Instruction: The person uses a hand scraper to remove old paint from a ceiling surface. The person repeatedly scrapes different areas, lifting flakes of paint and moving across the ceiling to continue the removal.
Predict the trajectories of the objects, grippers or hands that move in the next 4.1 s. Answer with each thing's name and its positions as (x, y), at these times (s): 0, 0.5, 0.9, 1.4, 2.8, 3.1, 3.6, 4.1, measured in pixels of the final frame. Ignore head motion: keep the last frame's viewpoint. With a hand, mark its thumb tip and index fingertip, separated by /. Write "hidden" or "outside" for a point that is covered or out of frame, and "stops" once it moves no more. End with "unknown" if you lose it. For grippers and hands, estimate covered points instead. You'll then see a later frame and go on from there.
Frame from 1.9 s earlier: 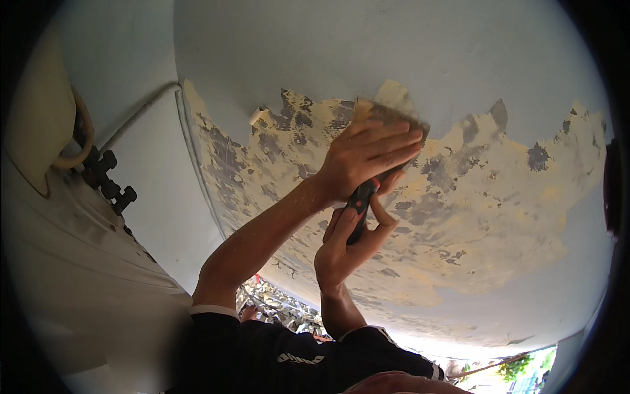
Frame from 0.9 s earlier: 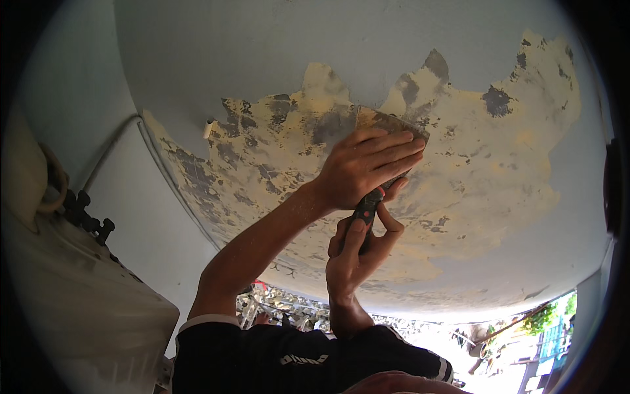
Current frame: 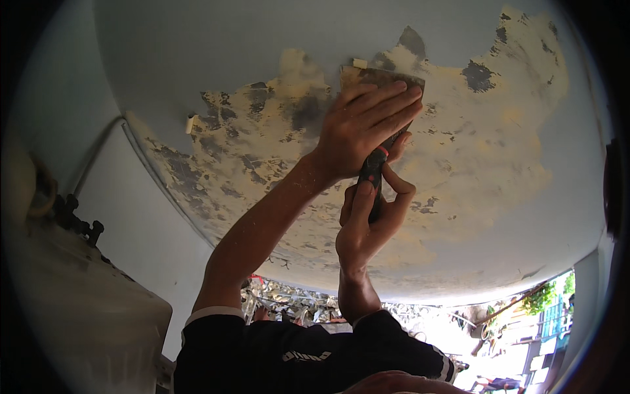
paint scraper with black and red handle: (381, 152) (380, 167) (395, 147) (402, 133) (350, 145) (319, 134) (337, 148) (343, 112)
left hand: (402, 138)/(415, 119) (410, 145)/(420, 129) (424, 114)/(437, 97) (425, 118)/(438, 101) (372, 128)/(382, 111) (338, 109)/(344, 86) (363, 114)/(370, 91) (365, 87)/(370, 61)
right hand: (361, 188)/(375, 173) (369, 190)/(379, 177) (383, 161)/(394, 149) (383, 172)/(395, 157) (333, 188)/(347, 171) (310, 175)/(322, 158) (329, 174)/(341, 160) (335, 154)/(345, 139)

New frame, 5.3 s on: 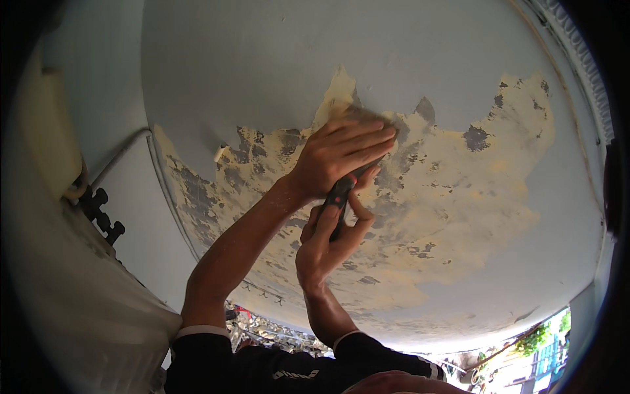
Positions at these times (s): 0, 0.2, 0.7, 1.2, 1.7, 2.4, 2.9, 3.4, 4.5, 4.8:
paint scraper with black and red handle: (350, 177) (368, 152) (374, 190) (378, 189) (378, 186) (343, 189) (324, 174) (324, 182) (331, 191) (322, 185)
left hand: (377, 158)/(391, 143) (393, 145)/(409, 130) (400, 168)/(412, 156) (400, 170)/(412, 154) (401, 162)/(413, 147) (356, 163)/(354, 140) (339, 146)/(335, 124) (340, 155)/(337, 133) (340, 154)/(338, 133) (335, 148)/(332, 126)
right hand: (337, 199)/(348, 187) (353, 186)/(361, 174) (360, 214)/(371, 202) (365, 217)/(375, 205) (365, 208)/(376, 197) (341, 220)/(348, 208) (322, 200)/(330, 189) (328, 213)/(334, 200) (324, 212)/(334, 197) (317, 204)/(325, 190)

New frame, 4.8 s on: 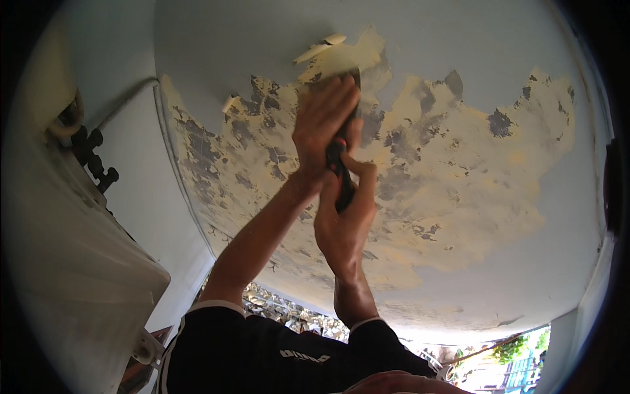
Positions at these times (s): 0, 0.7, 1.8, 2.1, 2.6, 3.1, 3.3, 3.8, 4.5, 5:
paint scraper with black and red handle: (338, 144) (307, 141) (296, 92) (294, 153) (271, 100) (270, 169) (278, 176) (267, 155) (244, 140) (226, 137)
left hand: (356, 107)/(357, 83) (325, 116)/(327, 94) (311, 71)/(310, 48) (309, 123)/(307, 100) (288, 74)/(281, 50) (285, 153)/(272, 126) (297, 163)/(283, 133) (279, 137)/(266, 107) (261, 129)/(248, 99) (236, 122)/(221, 99)
right hand: (331, 164)/(341, 150) (300, 173)/(312, 158) (287, 132)/(302, 118) (286, 175)/(298, 160) (265, 130)/(277, 115) (267, 197)/(279, 179) (282, 200)/(286, 186) (269, 173)/(271, 161) (249, 169)/(253, 158) (232, 167)/(234, 156)

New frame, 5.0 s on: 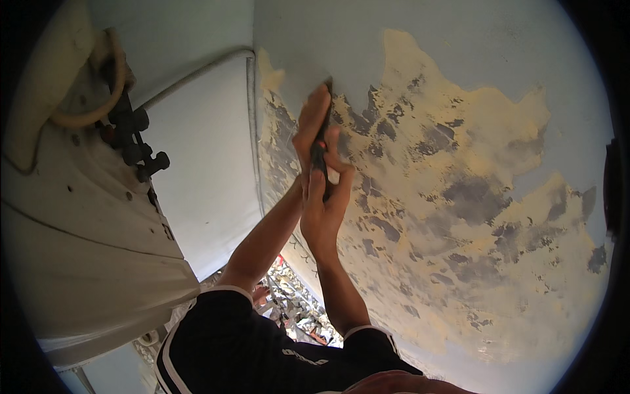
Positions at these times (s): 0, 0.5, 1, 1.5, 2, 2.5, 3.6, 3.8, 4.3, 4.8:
paint scraper with black and red handle: (320, 144) (318, 181) (313, 187) (306, 198) (300, 184) (293, 153) (316, 159) (315, 189) (322, 174) (325, 184)
left hand: (337, 132)/(325, 99) (336, 179)/(329, 151) (331, 176)/(324, 148) (322, 192)/(319, 161) (318, 177)/(311, 143) (306, 143)/(294, 108) (339, 162)/(331, 121) (337, 186)/(333, 148) (342, 168)/(333, 130) (339, 162)/(328, 127)
right hand: (317, 179)/(322, 167) (315, 212)/(321, 203) (310, 211)/(316, 204) (298, 218)/(305, 211) (294, 199)/(302, 192) (287, 174)/(294, 166) (310, 188)/(317, 181) (308, 210)/(315, 203) (316, 207)/(324, 198) (321, 203)/(326, 196)

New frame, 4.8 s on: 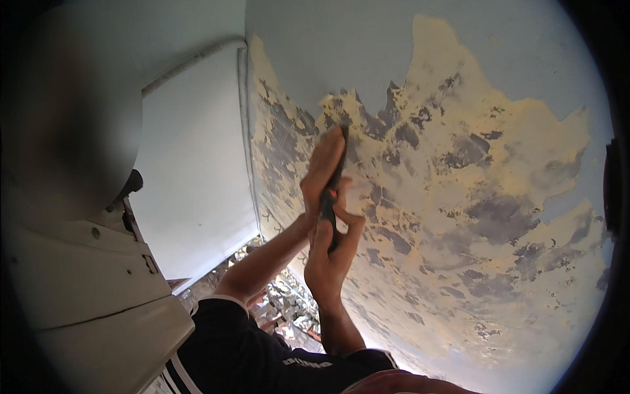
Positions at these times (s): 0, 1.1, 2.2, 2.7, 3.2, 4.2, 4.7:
paint scraper with black and red handle: (331, 192) (333, 176) (466, 213) (479, 216) (505, 213) (401, 250) (476, 226)
left hand: (347, 167)/(335, 127) (365, 178)/(358, 130) (499, 203)/(529, 157) (508, 213)/(541, 168) (532, 201)/(564, 160) (431, 231)/(445, 203) (496, 221)/(513, 162)
right hand: (326, 214)/(332, 205) (324, 210)/(335, 200) (453, 256)/(454, 233) (461, 261)/(464, 237) (493, 252)/(493, 231) (376, 291)/(404, 269) (394, 308)/(411, 315)

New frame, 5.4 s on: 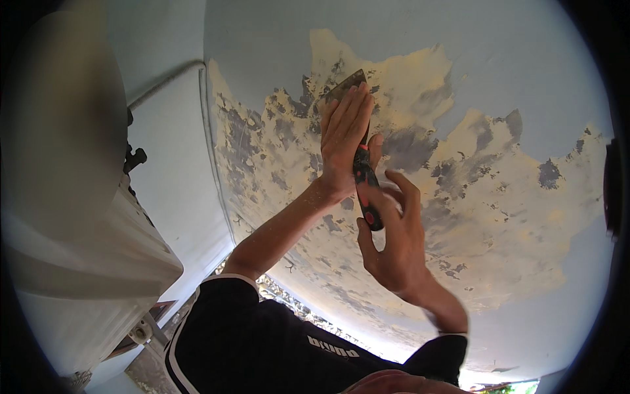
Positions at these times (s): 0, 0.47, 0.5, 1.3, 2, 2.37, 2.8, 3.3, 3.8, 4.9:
paint scraper with black and red handle: (362, 150) (319, 178) (318, 171) (307, 155) (296, 159) (298, 166) (300, 163) (305, 157) (308, 139) (313, 139)
left hand: (382, 137)/(375, 100) (336, 170)/(326, 136) (336, 164)/(326, 128) (329, 148)/(322, 113) (307, 147)/(302, 117) (308, 147)/(306, 118) (311, 148)/(308, 116) (317, 137)/(316, 107) (320, 124)/(318, 93) (325, 124)/(322, 89)
right hand: (365, 218)/(371, 190) (324, 199)/(329, 183) (323, 194)/(329, 177) (310, 184)/(313, 163) (303, 186)/(303, 165) (303, 191)/(301, 173) (306, 186)/(302, 166) (313, 179)/(312, 159) (317, 165)/(313, 145) (318, 166)/(321, 144)

